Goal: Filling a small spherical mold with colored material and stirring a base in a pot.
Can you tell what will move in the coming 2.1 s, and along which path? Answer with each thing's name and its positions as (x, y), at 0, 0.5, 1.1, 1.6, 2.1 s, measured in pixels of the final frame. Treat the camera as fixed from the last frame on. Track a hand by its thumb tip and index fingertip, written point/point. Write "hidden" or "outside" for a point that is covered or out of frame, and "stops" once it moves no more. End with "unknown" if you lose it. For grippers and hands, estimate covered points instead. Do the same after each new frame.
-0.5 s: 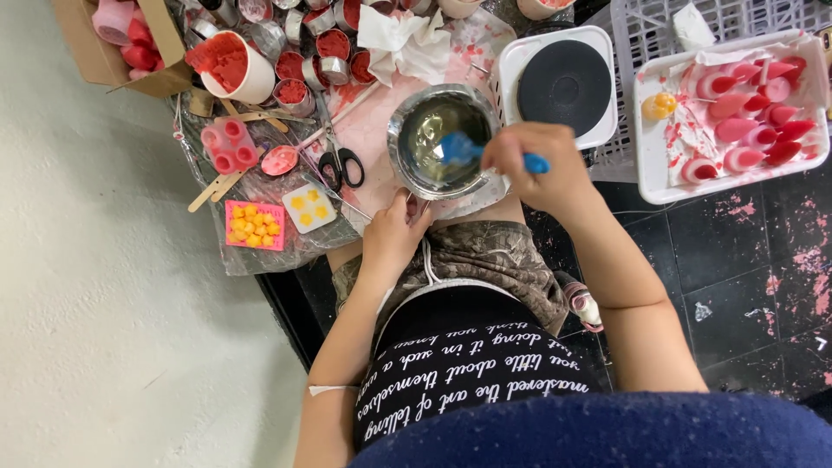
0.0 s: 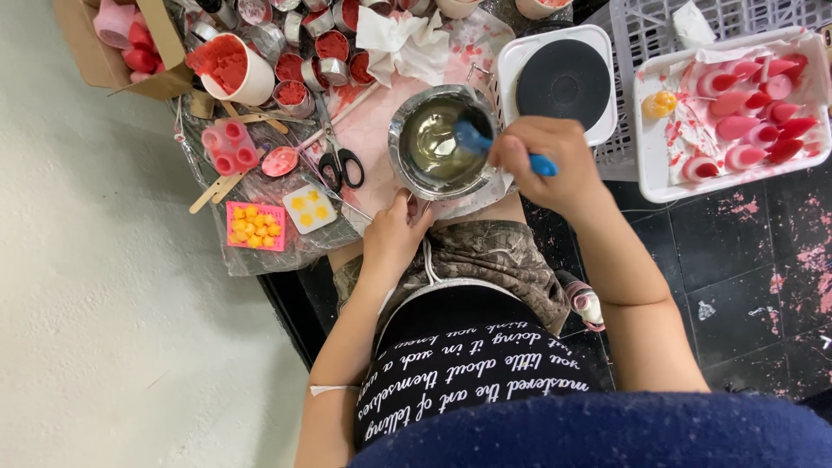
blue plastic spoon: (504, 151) (517, 162) (512, 163) (509, 165) (499, 174)
right hand: (503, 135)/(498, 159) (512, 188)/(528, 181) (514, 168)/(522, 173) (506, 158)/(511, 163) (495, 168)/(503, 170)

